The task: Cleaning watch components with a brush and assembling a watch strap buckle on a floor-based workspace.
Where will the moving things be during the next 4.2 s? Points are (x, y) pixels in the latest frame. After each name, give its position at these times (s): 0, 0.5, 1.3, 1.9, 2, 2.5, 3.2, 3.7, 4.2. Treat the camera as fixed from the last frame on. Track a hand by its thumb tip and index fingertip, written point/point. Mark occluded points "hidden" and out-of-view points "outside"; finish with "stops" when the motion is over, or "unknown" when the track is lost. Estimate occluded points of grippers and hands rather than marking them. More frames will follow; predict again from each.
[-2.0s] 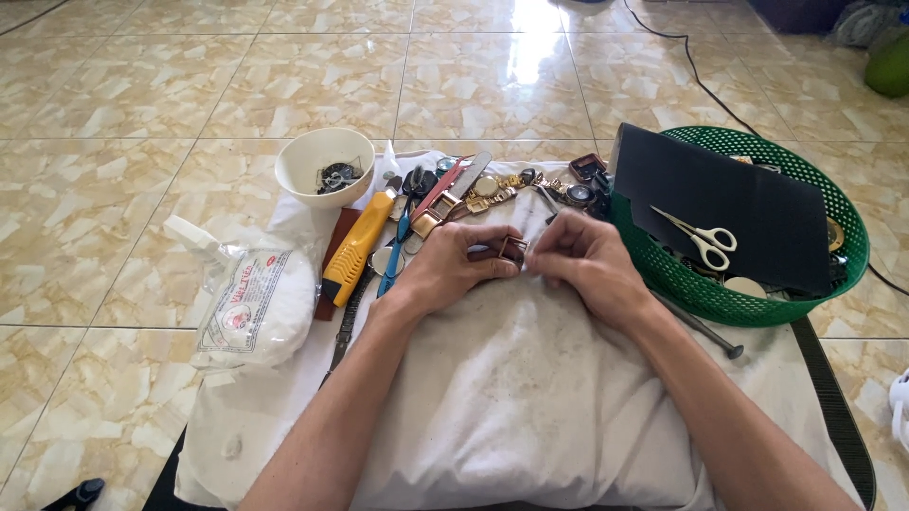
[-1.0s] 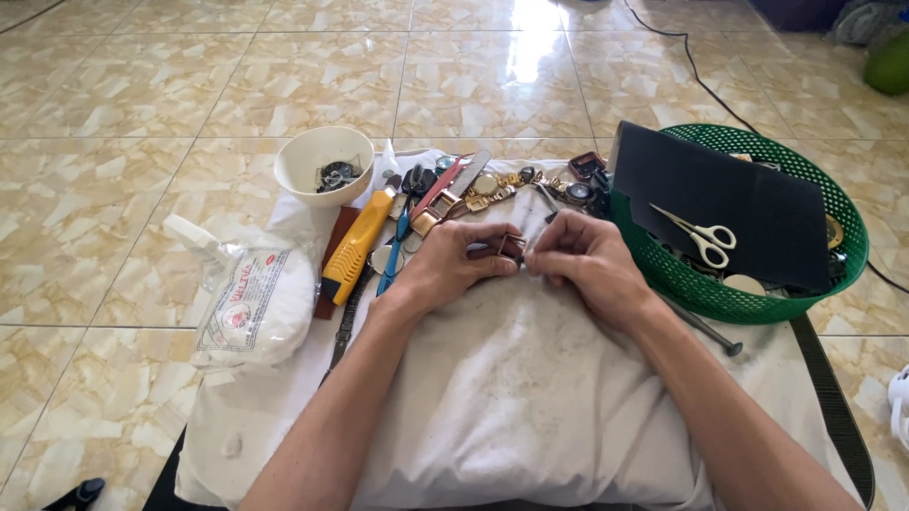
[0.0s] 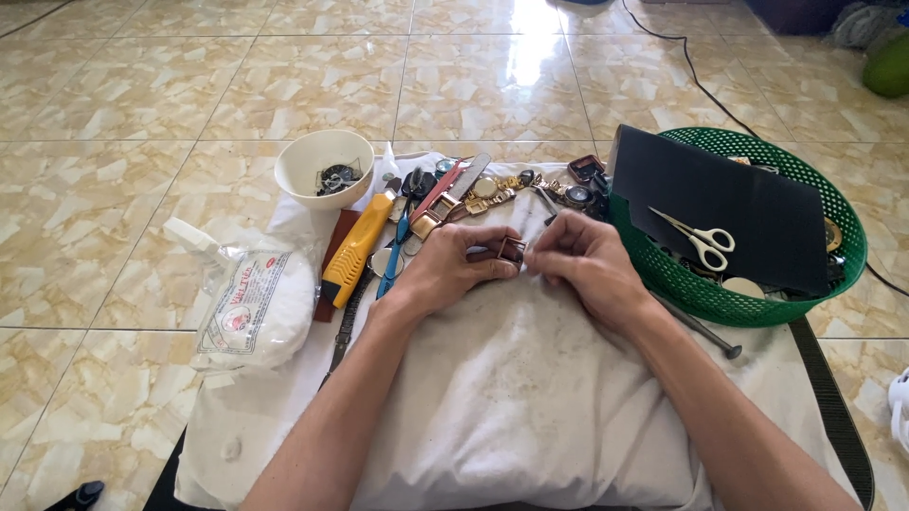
right hand: (529, 265)/(531, 249) (528, 264)/(532, 249) (532, 252)/(536, 239) (530, 270)/(536, 253) (536, 255)/(540, 238) stops

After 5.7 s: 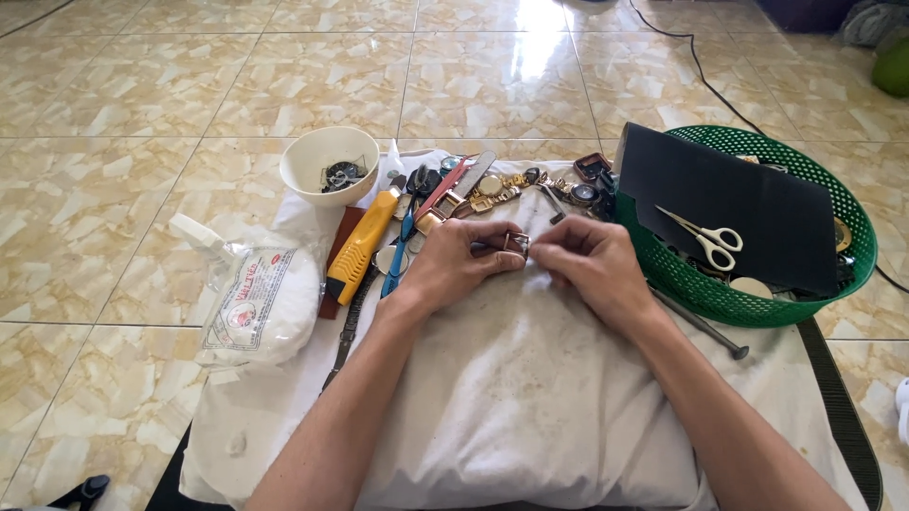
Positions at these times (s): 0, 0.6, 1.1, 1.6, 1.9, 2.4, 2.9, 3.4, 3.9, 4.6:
small dark piece of sandpaper: hidden hidden (523, 251) (530, 231) (530, 235) (540, 228) (536, 232) (534, 235) (529, 244) (527, 254)
left hand: (518, 267)/(521, 241) (514, 264)/(517, 237) (515, 263)/(518, 238) (523, 267)/(517, 213) (533, 260)/(527, 226) (534, 270)/(524, 229) (531, 264)/(522, 226) (530, 267)/(530, 229) (528, 269)/(524, 235) (521, 270)/(525, 234)
right hand: (534, 254)/(532, 246) (532, 254)/(532, 246) (531, 257)/(530, 250) (539, 237)/(536, 229) (536, 238)/(536, 230) (545, 231)/(544, 223) (541, 235)/(539, 228) (538, 239)/(536, 232) (536, 248)/(534, 237) (534, 259)/(531, 250)

